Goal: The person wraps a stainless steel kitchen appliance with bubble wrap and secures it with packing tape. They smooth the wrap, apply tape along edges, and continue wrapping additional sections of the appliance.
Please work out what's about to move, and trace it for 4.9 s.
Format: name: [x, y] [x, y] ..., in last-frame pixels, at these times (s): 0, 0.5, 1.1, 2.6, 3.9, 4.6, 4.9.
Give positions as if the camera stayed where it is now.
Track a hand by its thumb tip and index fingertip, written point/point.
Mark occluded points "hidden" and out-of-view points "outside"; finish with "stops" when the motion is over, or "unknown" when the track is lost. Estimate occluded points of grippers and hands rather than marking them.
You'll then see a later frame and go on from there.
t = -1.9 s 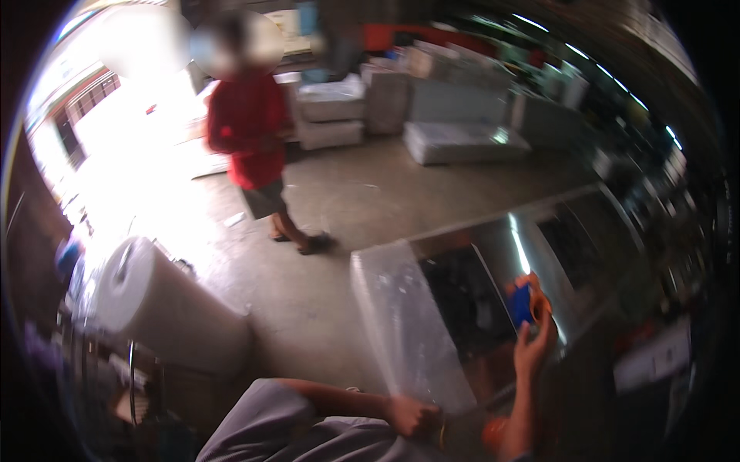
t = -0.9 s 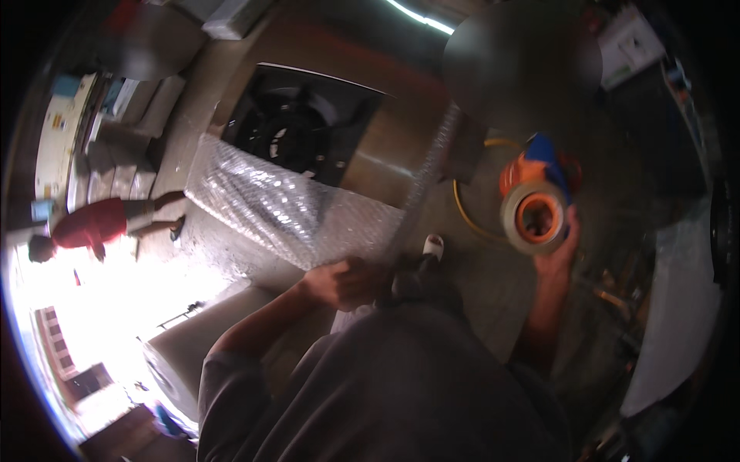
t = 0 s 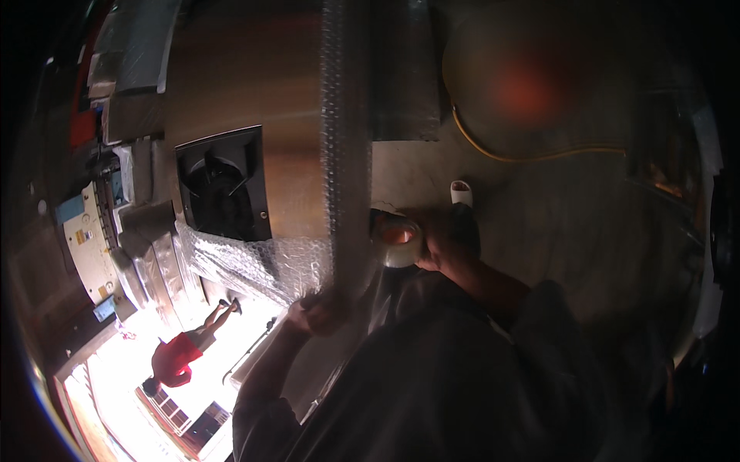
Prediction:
orange and blue tape dispenser: [395, 237] [413, 246] [411, 310] [314, 336] [412, 259] [400, 237] [397, 237]
left hand: [341, 311]/[338, 309] [352, 308]/[359, 306] [369, 326]/[379, 313] [379, 348]/[396, 343] [333, 308]/[337, 314] [332, 314]/[336, 305] [329, 310]/[333, 303]
right hand: [410, 214]/[394, 220] [410, 224]/[397, 234] [429, 283]/[413, 290] [330, 302]/[321, 313] [432, 241]/[417, 241] [405, 214]/[394, 220] [406, 215]/[396, 222]

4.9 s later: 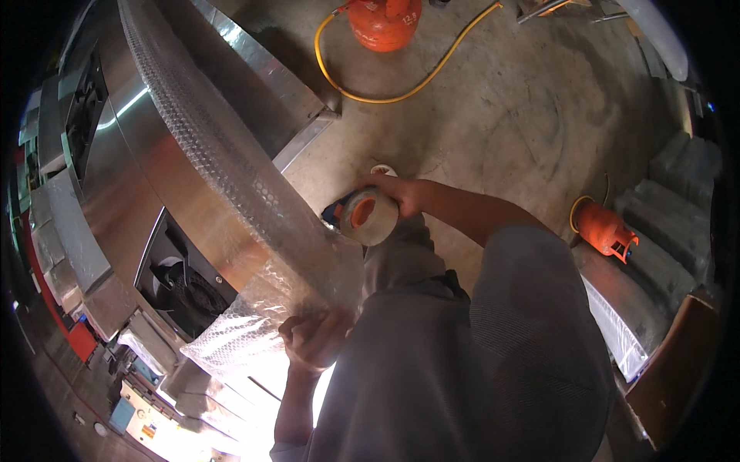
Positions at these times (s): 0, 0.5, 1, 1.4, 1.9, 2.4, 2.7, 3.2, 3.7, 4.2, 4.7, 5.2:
orange and blue tape dispenser: [364, 215] [355, 235] [423, 253] [461, 278] [411, 336] [399, 337] [471, 323] [500, 275] [460, 252] [492, 202] [321, 169] [148, 252]
left hand: [348, 324]/[347, 315] [354, 327]/[351, 318] [363, 327]/[362, 311] [289, 359]/[273, 341] [281, 369]/[318, 314] [315, 336]/[323, 291] [339, 333]/[337, 309] [360, 300]/[326, 259] [326, 307]/[277, 286] [178, 327]/[179, 308] [182, 322]/[181, 291] [237, 323]/[246, 325]
right hand: [353, 189]/[353, 204] [359, 196]/[358, 214] [410, 220]/[400, 247] [378, 324]/[380, 318] [321, 378]/[339, 362] [335, 351]/[353, 349] [434, 371]/[423, 318] [512, 229]/[494, 226] [469, 212]/[455, 222] [489, 225]/[480, 204] [206, 322]/[209, 319] [140, 312]/[109, 302]

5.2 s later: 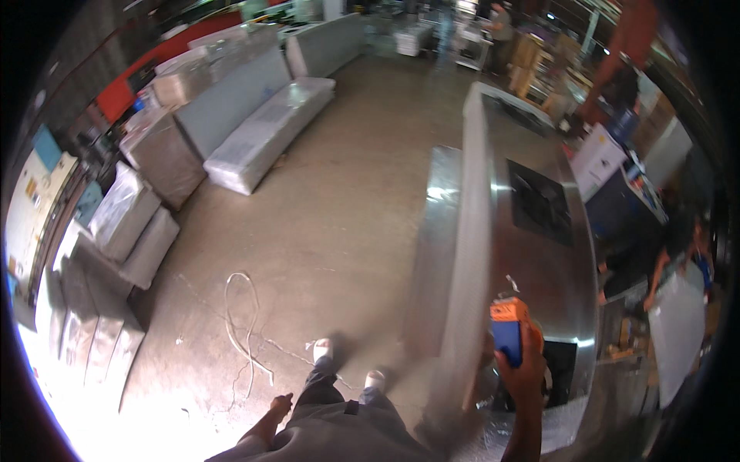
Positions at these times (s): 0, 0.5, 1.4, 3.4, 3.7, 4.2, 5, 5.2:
orange and blue tape dispenser: [511, 330] [401, 273] [439, 242] stops
long bubble wrap sheet: hidden hidden hidden hidden hidden outside outside [231, 437]
left hand: [292, 394]/[292, 402] [264, 324]/[265, 328] [358, 219]/[352, 221] unknown
right hand: [498, 354]/[526, 322] [393, 288]/[421, 263] [412, 244]/[431, 247] unknown

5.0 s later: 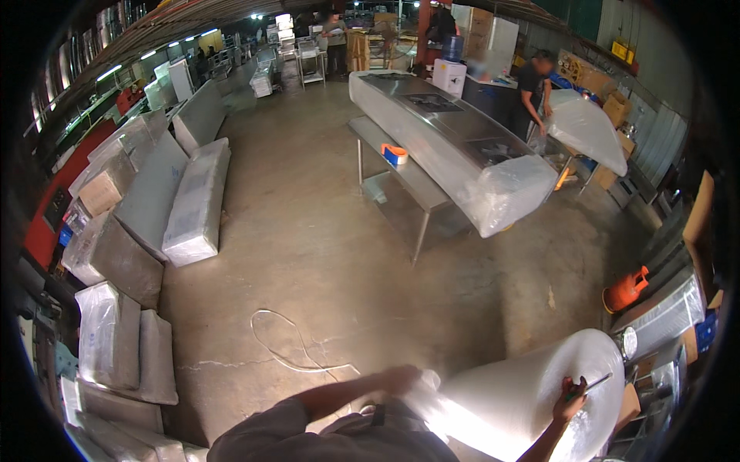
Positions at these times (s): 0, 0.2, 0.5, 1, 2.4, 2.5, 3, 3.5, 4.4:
large bubble wrap roll: [538, 398] [527, 378] [510, 294] [443, 206] [396, 126] stops
metal utility knife: [592, 386] [594, 357] [554, 353] [531, 341] [393, 103] [395, 101] [409, 99] [435, 111] [430, 114]
long bubble wrap sheet: [430, 402] [399, 359] [359, 255] [352, 203] [348, 103] [348, 100] [349, 102] [361, 100] [375, 110]
left hand: [410, 391]/[417, 382] [363, 314]/[373, 310] [340, 200]/[346, 200] [314, 125]/[313, 126] [327, 101]/[328, 93] [328, 97]/[329, 90] [317, 102]/[320, 103] [356, 75]/[355, 78] [359, 76]/[354, 73]
right hand: [583, 381]/[580, 377] [586, 354]/[584, 348] [543, 352]/[549, 361] [526, 337]/[539, 360] [385, 107]/[385, 110] [386, 106]/[385, 109] [404, 102]/[403, 107] [431, 110]/[434, 116] [424, 116]/[429, 117]

